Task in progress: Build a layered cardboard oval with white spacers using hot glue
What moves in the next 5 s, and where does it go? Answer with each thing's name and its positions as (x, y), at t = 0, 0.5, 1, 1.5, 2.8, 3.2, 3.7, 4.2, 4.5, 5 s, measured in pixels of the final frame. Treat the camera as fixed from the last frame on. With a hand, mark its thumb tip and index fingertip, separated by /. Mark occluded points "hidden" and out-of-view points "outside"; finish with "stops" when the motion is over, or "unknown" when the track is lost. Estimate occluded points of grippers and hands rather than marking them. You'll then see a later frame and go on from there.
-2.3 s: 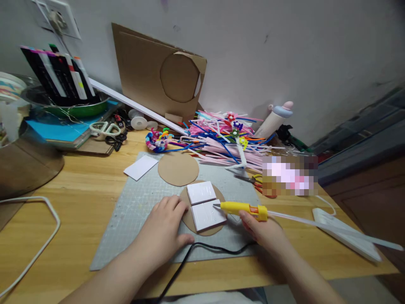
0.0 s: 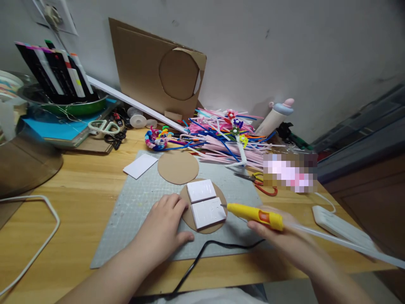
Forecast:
yellow hot glue gun: (254, 215) (256, 222) (256, 223) (255, 224) hidden (251, 212) (250, 211) (253, 210) (250, 208) (241, 209)
right hand: (248, 220)/(256, 227) (251, 222)/(257, 237) (251, 225)/(251, 233) (249, 226)/(247, 228) unknown

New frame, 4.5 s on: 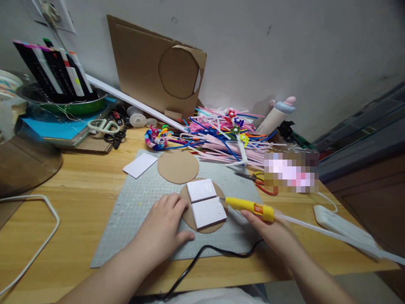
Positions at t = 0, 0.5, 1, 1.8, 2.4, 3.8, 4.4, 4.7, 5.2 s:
yellow hot glue gun: (251, 208) (241, 209) (246, 217) (241, 224) (259, 211) (274, 199) stops
plain cardboard oval: (178, 167) (178, 167) (178, 167) (178, 167) (178, 167) (178, 166) (196, 183) (210, 201) (206, 204)
right hand: (241, 210)/(242, 213) (231, 211)/(239, 220) (236, 219)/(248, 230) (229, 227)/(246, 239) (249, 215)/(255, 223) unknown

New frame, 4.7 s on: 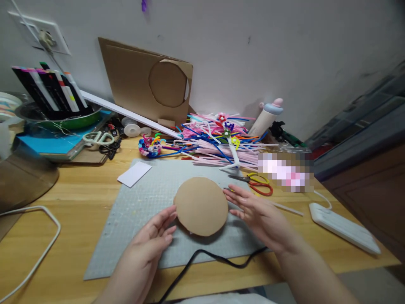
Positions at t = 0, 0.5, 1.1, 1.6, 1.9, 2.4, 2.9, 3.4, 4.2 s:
cardboard oval with white spacers: (195, 215) (196, 216) (198, 217) (193, 207) (199, 214) (182, 221) (188, 218) (195, 206) (201, 210)
plain cardboard oval: (201, 206) (199, 209) (198, 209) (194, 181) (197, 195) (179, 212) (185, 209) (195, 178) (200, 200)
left hand: (173, 231)/(176, 209) (169, 228)/(172, 209) (174, 214)/(175, 204) (173, 209)/(173, 193) (173, 220)/(179, 202) (186, 225)/(187, 199) (196, 221)/(203, 213) (183, 206)/(178, 186) (201, 216)/(194, 212)
right hand: (239, 196)/(229, 186) (232, 198)/(225, 188) (222, 197)/(220, 187) (217, 202)/(216, 187) (217, 210)/(219, 188) (196, 216)/(186, 201) (199, 214)/(189, 206) (216, 207)/(215, 192) (208, 210)/(209, 205)

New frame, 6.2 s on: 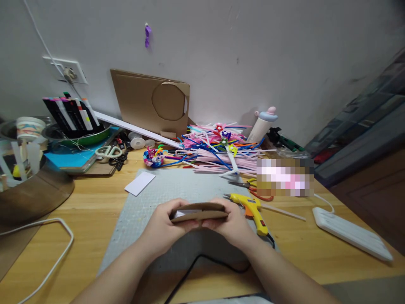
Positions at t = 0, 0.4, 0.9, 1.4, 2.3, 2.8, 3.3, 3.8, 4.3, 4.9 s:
plain cardboard oval: (199, 206) (195, 203) (194, 200) (194, 205) (181, 212) (181, 212) (181, 212) (186, 219) (205, 206) (236, 195)
left hand: (199, 223)/(196, 211) (191, 218)/(188, 209) (190, 224)/(189, 197) (193, 224)/(192, 217) unknown
right hand: (202, 224)/(204, 212) (199, 221)/(200, 210) (206, 218)/(206, 205) (201, 223)/(203, 212) (178, 215)/(171, 197) unknown

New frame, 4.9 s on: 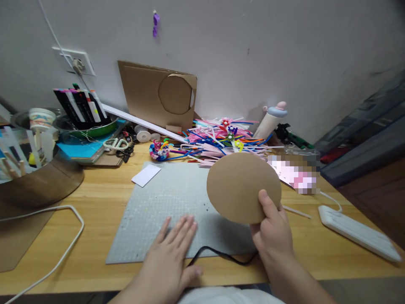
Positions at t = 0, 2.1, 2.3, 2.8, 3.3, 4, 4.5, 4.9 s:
cardboard oval with white spacers: hidden (214, 206) (192, 209) (195, 251) (195, 209) (200, 205) hidden hidden
plain cardboard oval: (243, 187) (214, 187) (191, 193) (194, 229) (195, 197) (199, 197) (191, 202) (182, 200)
left hand: (197, 273)/(199, 228) (134, 240)/(134, 215) (179, 218)/(168, 180) (187, 175)/(185, 171) (182, 166)/(179, 188) (197, 208)/(192, 205) (184, 184)/(177, 179) (161, 175)/(157, 168)
right hand: (262, 189)/(261, 182) (225, 207)/(223, 198) (205, 213)/(203, 193) (210, 236)/(207, 225) (207, 216)/(203, 205) (205, 212)/(204, 201) (220, 189)/(219, 177) (254, 209)/(266, 217)

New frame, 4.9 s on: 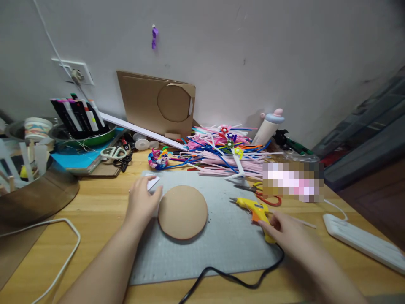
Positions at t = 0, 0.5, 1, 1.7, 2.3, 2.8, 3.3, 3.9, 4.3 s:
yellow hot glue gun: (256, 211) (250, 209) (230, 206) (220, 215) (225, 213) (239, 205) (246, 208) (250, 206) (250, 206)
white rectangular card: (152, 182) (151, 176) (190, 200) (193, 201) (192, 201) (154, 182) (127, 192) stops
left hand: (161, 186)/(157, 178) (158, 182)/(149, 174) (183, 193)/(198, 193) (186, 195)/(200, 193) (193, 201)/(196, 194) (150, 183)/(163, 180) (109, 193)/(131, 191) (155, 207)/(157, 194) (166, 214)/(160, 198)
right hand: (258, 220)/(271, 229) (249, 221)/(247, 220) (230, 203)/(226, 217) (221, 212)/(221, 230) (219, 222)/(222, 223) (236, 205)/(233, 218) (243, 210)/(242, 218) (228, 211)/(222, 205) (213, 207)/(210, 199)

